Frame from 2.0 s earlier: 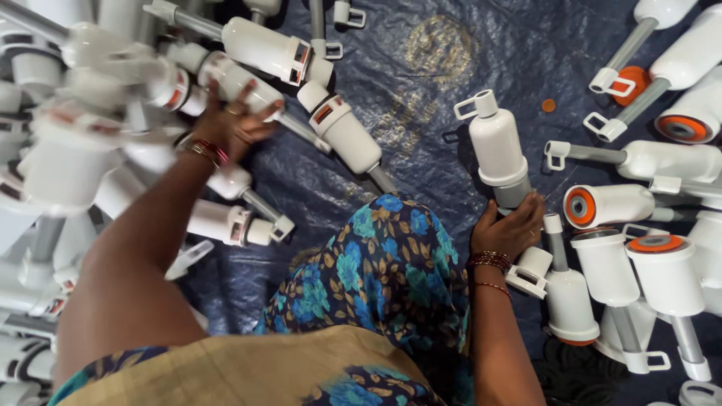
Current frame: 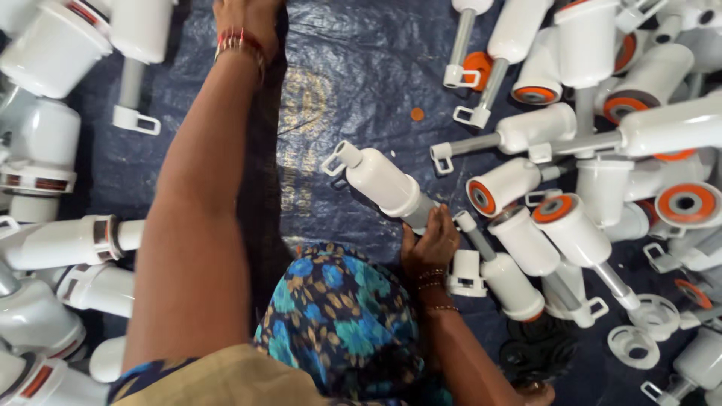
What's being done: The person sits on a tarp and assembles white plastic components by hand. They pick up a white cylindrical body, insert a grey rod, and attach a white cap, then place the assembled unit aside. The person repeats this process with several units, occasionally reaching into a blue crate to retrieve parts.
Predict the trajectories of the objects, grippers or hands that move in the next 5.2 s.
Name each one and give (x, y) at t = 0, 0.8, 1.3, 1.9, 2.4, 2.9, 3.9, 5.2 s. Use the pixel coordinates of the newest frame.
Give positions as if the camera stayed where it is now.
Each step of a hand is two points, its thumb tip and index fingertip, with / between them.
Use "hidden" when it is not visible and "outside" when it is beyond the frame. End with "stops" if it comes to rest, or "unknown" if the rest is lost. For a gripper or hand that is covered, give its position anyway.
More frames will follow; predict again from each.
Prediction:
white cylindrical valve body with grey rod and orange seal: (386, 186) (444, 237) (461, 228) (442, 270) (441, 284) (454, 335) (472, 348) (480, 352)
white slotted cap with threaded neck: (467, 274) (467, 274) (467, 274) (467, 274) (466, 273) (459, 306) (507, 268) outside
left hand: (268, 18)/(274, 2) (380, 293)/(376, 263) (455, 275)/(448, 267) (426, 286)/(426, 265) (448, 306)/(440, 286) (462, 350)/(452, 323) (474, 354)/(474, 336) (474, 374)/(482, 353)
right hand: (406, 227)/(436, 211) (432, 291)/(441, 275) (522, 365)/(540, 354) (504, 346)/(514, 325) (470, 270)/(482, 265) (469, 317)/(463, 292) (517, 277)/(516, 256) outside/(513, 402)

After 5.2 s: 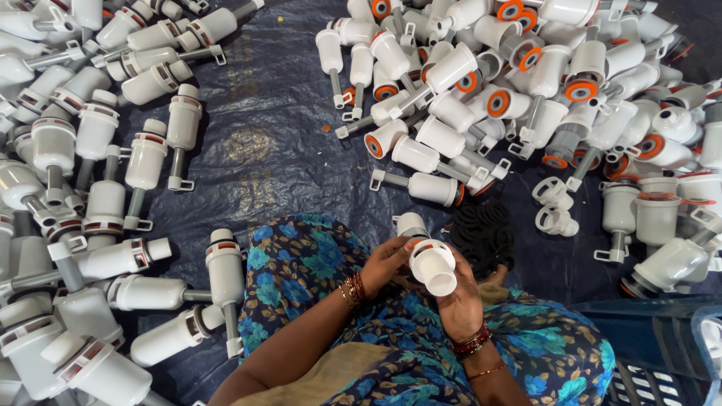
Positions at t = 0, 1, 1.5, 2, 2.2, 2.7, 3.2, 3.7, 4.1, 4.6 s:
white cylindrical valve body with grey rod and orange seal: (413, 233) (422, 228) (424, 226) (422, 224) (423, 224) (418, 216) (429, 212) (415, 251) stops
white slotted cap with threaded neck: (434, 268) (427, 265) (427, 267) (424, 264) (425, 261) (414, 254) (419, 250) (402, 311) (404, 313) (396, 304)
left hand: (412, 245)/(421, 240) (416, 254)/(415, 241) (417, 258)/(422, 245) (413, 256)/(415, 240) (412, 254)/(412, 239) (404, 242)/(406, 229) (411, 237)/(412, 226) (402, 297)/(405, 282) (404, 304)/(404, 287) (396, 295)/(400, 276)
right hand: (449, 270)/(444, 245) (445, 261)/(441, 247) (444, 262)/(440, 248) (443, 259)/(439, 247) (443, 258)/(441, 248) (432, 260)/(437, 246) (434, 256)/(440, 236) (402, 302)/(411, 285) (403, 307)/(410, 289) (400, 298)/(409, 280)

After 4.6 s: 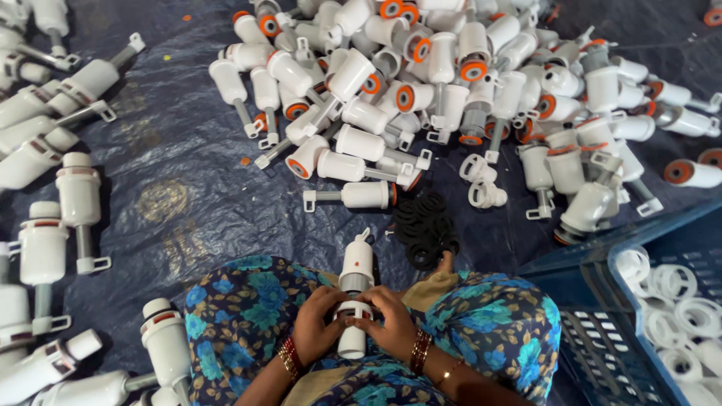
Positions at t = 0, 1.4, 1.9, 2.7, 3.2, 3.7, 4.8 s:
white cylindrical valve body with grey rod and orange seal: (358, 270) (349, 272) (354, 271) (347, 259) (332, 259) (334, 283) (327, 322)
white slotted cap with threaded neck: (353, 328) (350, 339) (356, 337) (347, 306) (320, 288) (323, 305) (301, 336)
left hand: (351, 320)/(350, 299) (351, 328)/(349, 307) (354, 334)/(352, 317) (357, 337)/(341, 278) (312, 292)/(317, 266) (314, 310)/(319, 280) (280, 344)/(303, 308)
right hand: (355, 322)/(361, 300) (352, 331)/(357, 308) (355, 337)/(359, 317) (361, 306)/(360, 285) (379, 284)/(392, 279) (356, 287)/(356, 275) (354, 304)/(350, 295)

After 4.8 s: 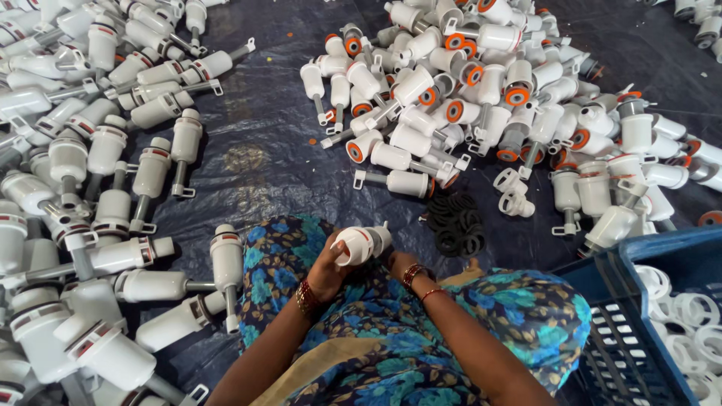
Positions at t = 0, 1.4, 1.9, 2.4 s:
white cylindrical valve body with grey rod and orange seal: (376, 240) (415, 195) stops
white slotted cap with threaded neck: (353, 247) (376, 179) (380, 179) (385, 179)
left hand: (339, 241)/(356, 232) (375, 174)/(387, 179) (382, 173)/(392, 176) (388, 172)/(396, 172)
right hand: (390, 268)/(387, 260) (419, 210)/(422, 179) (409, 215)/(414, 179) (405, 214)/(417, 179)

